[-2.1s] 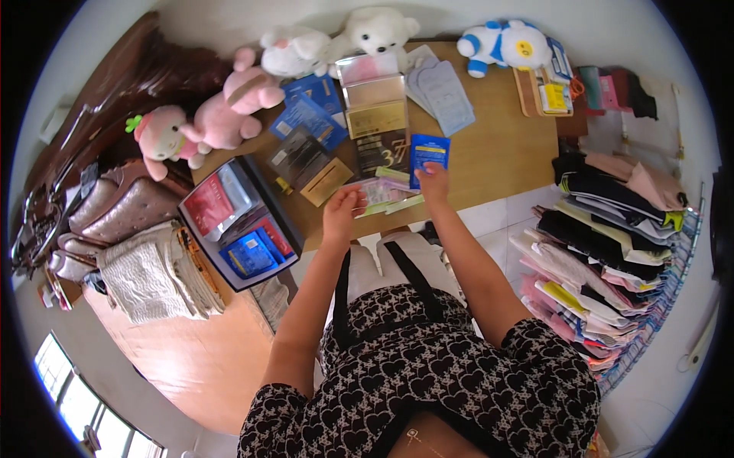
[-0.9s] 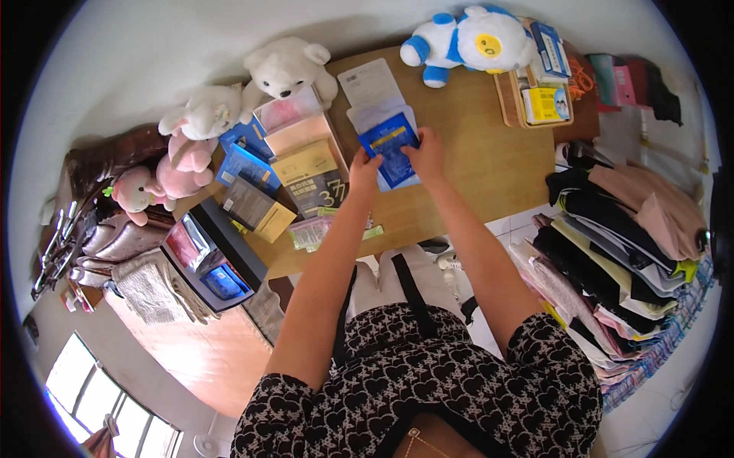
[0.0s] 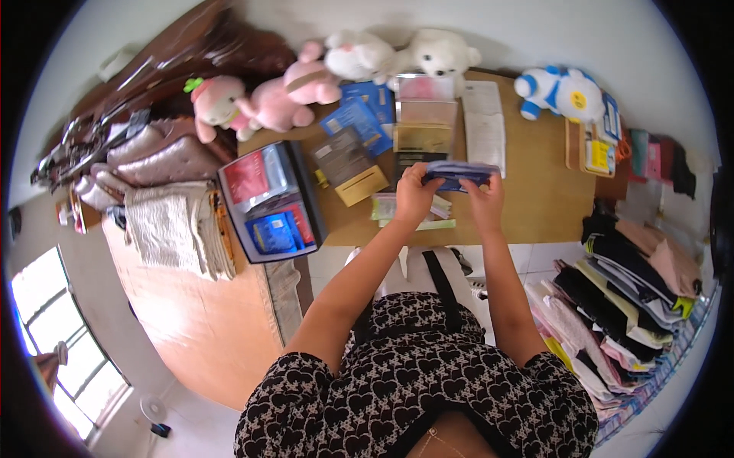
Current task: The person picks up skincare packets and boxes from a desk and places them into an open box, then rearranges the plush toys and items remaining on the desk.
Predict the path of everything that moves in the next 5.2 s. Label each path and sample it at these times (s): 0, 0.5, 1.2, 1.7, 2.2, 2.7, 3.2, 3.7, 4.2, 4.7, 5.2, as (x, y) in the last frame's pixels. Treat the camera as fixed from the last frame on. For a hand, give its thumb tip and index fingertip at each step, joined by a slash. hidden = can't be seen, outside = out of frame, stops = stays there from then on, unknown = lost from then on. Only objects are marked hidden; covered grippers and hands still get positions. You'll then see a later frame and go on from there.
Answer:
small dark blue packet: (456, 181) (303, 227) (288, 233) (288, 232) (289, 229) (289, 229) (289, 229) (289, 229) (289, 229) hidden hidden
pale lavender mask packets: (461, 171) (297, 227) (260, 235) (262, 223) (259, 233) (259, 233) (259, 233) (259, 233) (259, 233) hidden hidden
white mask packets: (484, 124) (484, 124) (484, 124) (484, 124) (484, 124) (484, 128) (490, 139) (478, 192) (391, 182) (280, 231) (271, 233)
left hand: (440, 183)/(434, 172) (295, 235)/(296, 223) (280, 257)/(278, 253) (288, 241)/(278, 223) (364, 222)/(368, 216) (438, 198)/(442, 193) (453, 190)/(450, 169) (453, 191)/(463, 178) (385, 204)/(388, 202) (292, 251)/(302, 251) (294, 237)/(295, 232)
right hand: (465, 180)/(482, 168) (322, 223)/(317, 217) (292, 229)/(275, 207) (296, 226)/(290, 215) (432, 205)/(437, 192) (483, 146)/(507, 131) (487, 152)/(493, 144) (476, 192)/(475, 182) (422, 201)/(425, 184) (294, 223)/(281, 209) (316, 215)/(309, 208)

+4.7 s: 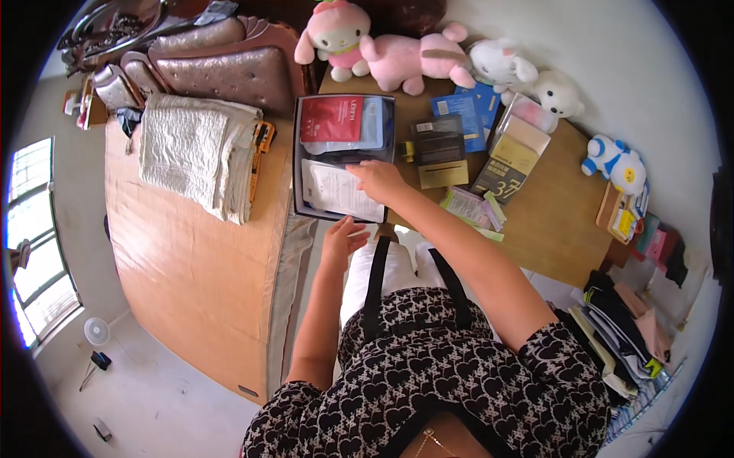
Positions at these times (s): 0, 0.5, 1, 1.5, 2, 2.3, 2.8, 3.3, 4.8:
clear pack of pink sachets: (466, 207) (466, 207) (466, 207) (479, 208) (473, 211) (415, 189) (337, 154) (340, 151) (354, 162)
green and purple stick sachets: (494, 210) (494, 210) (486, 205) (468, 223) (491, 218) (469, 190) (345, 153) (340, 158) hidden
left hand: (347, 216)/(353, 219) (365, 201)/(367, 196) (451, 229)/(462, 220) (452, 207)/(468, 190) (446, 217)/(455, 198) (386, 205)/(390, 179) (326, 167)/(326, 147) (327, 160)/(330, 137) (340, 163)/(347, 153)
right hand: (359, 187)/(349, 168) (393, 186)/(390, 176) (478, 234)/(498, 206) (476, 233)/(485, 228) (490, 230)/(495, 233) (469, 203)/(477, 202) (372, 161)/(364, 150) (365, 165)/(359, 158) (369, 138)/(357, 117)

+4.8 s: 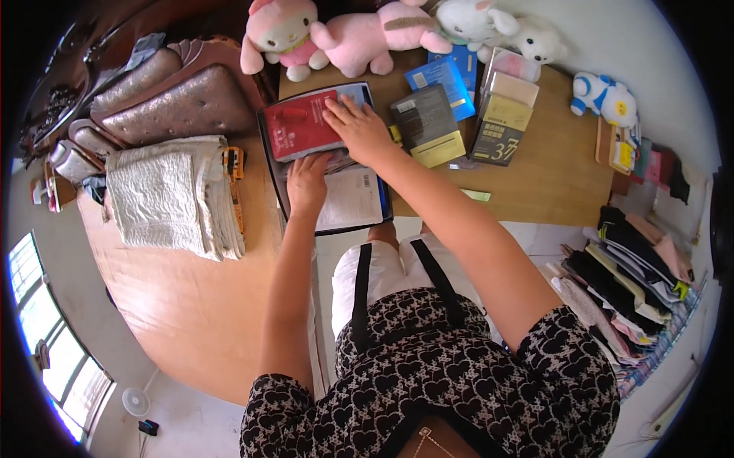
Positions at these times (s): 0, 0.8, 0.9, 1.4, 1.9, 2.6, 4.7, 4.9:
clear pack of pink sachets: (338, 164) (322, 165) stops
light green stick sachet: (476, 195) (455, 192) (458, 192) (474, 186) (473, 175) (459, 179) hidden hidden
purple stick sachet: (463, 165) (463, 165) (463, 165) (444, 165) hidden hidden hidden hidden
left hand: (324, 168)/(328, 156) (446, 191)/(458, 181) (452, 183)/(461, 170) (450, 179)/(451, 164) (449, 187)/(445, 171) (443, 190)/(429, 173) (337, 154)/(340, 149) (339, 156)/(343, 151)
right hand: (348, 134)/(329, 114) (462, 195)/(465, 188) (463, 193)/(466, 186) (479, 188)/(483, 181) (470, 181)/(474, 182) (455, 178)/(456, 179) (360, 155)/(358, 151) (404, 128)/(413, 116)

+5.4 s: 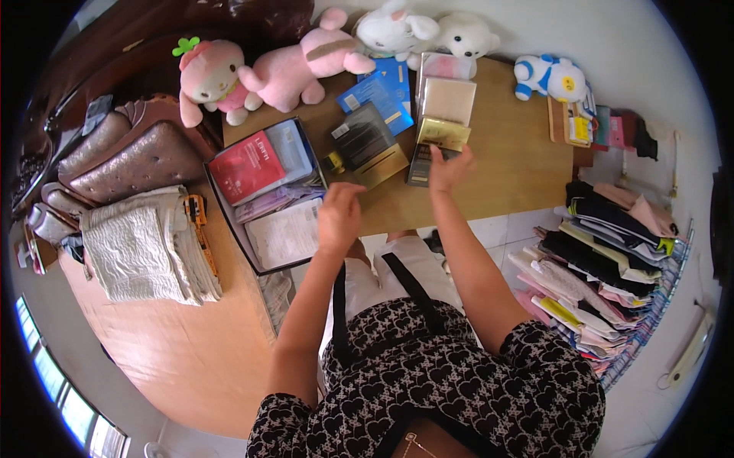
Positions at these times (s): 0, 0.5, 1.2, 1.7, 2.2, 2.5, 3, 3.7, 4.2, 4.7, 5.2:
gold and black 37 mask packets: (438, 150) (440, 144) (455, 145) (292, 173) (259, 167) stops
pink and white mask packet: (446, 68) (446, 68) (446, 68) (446, 68) (446, 68) (446, 68) (443, 96) (380, 143) (376, 171) (285, 232) (283, 228)
dark grey and gold mask packet: (369, 145) (369, 145) (369, 145) (369, 145) (369, 145) (369, 145) (369, 145) (353, 141) (341, 137) hidden hidden
left hand: (352, 196)/(359, 188) (426, 162)/(411, 135) (440, 152)/(414, 134) (283, 196)/(287, 181) (271, 181)/(274, 170) (266, 186)/(270, 175) (348, 165)/(341, 155) (351, 163)/(358, 172) (381, 188)/(361, 179) (300, 249)/(313, 239) (255, 250)/(231, 248)
right hand: (432, 149)/(461, 145) (449, 156)/(459, 154) (463, 145)/(468, 130) (318, 167)/(311, 133) (280, 158)/(275, 141) (316, 148)/(311, 138) (448, 103)/(459, 99) (394, 141)/(398, 130) (391, 171)/(387, 135) (287, 232)/(266, 202) (318, 203)/(314, 182)

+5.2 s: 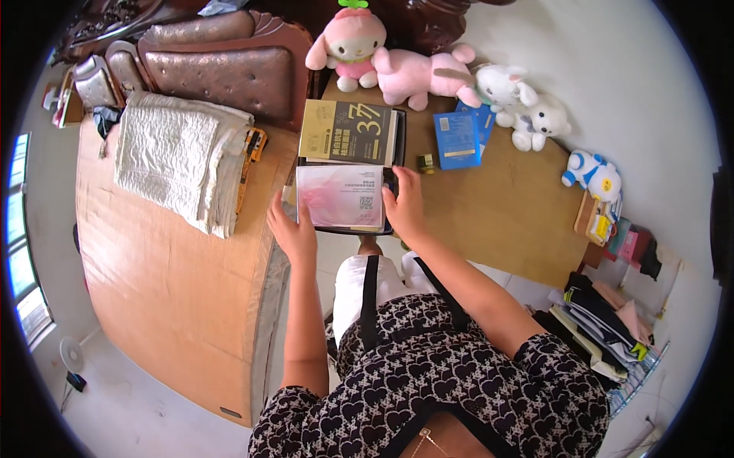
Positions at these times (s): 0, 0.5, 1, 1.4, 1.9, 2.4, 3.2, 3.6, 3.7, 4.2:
blue mask packet with barcode: (458, 140) (458, 140) (442, 141) (468, 160) (432, 193) (374, 170) (338, 137) stops
blue 377 mask packet: (481, 120) (481, 120) (471, 119) (490, 155) (440, 230) (338, 212) (338, 199) stops
left hand: (307, 204)/(283, 192) (348, 204)/(322, 179) (427, 194)/(430, 176) (444, 165)/(427, 154) (399, 191)/(404, 187) (338, 224)/(340, 223) (376, 225)/(363, 188) (292, 171)/(276, 161) (297, 155)/(287, 146) (289, 164)/(286, 150)
right hand: (384, 189)/(391, 170) (416, 183)/(420, 173) (444, 143)/(484, 129) (471, 163)/(472, 161) (455, 197)/(453, 180) (382, 165)/(386, 141) (349, 150)/(349, 120) (399, 186)/(415, 175) (400, 184)/(414, 178) (399, 180)/(398, 171)

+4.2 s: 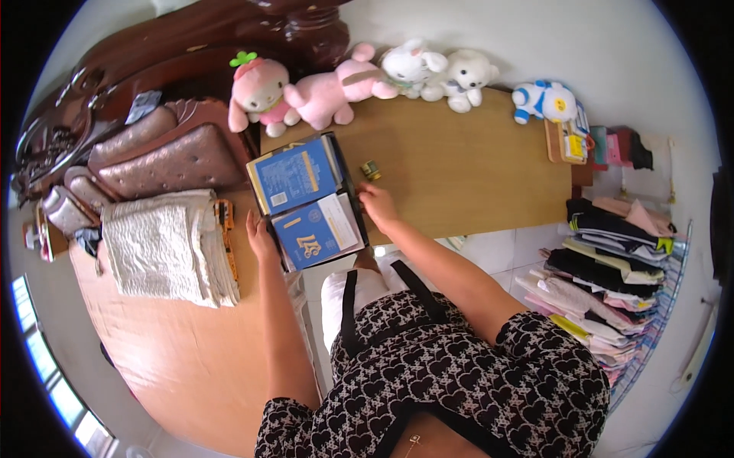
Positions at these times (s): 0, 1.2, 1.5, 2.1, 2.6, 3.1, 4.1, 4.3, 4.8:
blue mask packet with barcode: (295, 174) (430, 173) (481, 158) (494, 150) (494, 150) (494, 150) (505, 166) (522, 152) (519, 139)
blue 377 mask packet: (313, 234) (445, 230) (489, 204) (502, 192) (502, 192) (502, 192) (507, 203) (523, 187) (517, 177)
open black storage box: (307, 203) (435, 196) (481, 177) (493, 169) (493, 169) (493, 169) (507, 183) (522, 169) (518, 158)
blue and white plush toy: (545, 102) (545, 102) (545, 102) (543, 101) (506, 91) (500, 82) stops
left hand: (259, 220)/(253, 208) (389, 194)/(380, 199) (444, 169)/(434, 171) (454, 152)/(452, 143) (480, 98)/(489, 81) (487, 102)/(505, 78) (493, 97)/(495, 75) stops
right hand: (358, 194)/(356, 185) (474, 203)/(471, 200) (505, 187)/(504, 188) (552, 125)/(559, 119) (525, 102)/(531, 93) (517, 92)/(517, 84) (533, 192)/(531, 191) (544, 180)/(543, 180) (541, 208)/(529, 210)

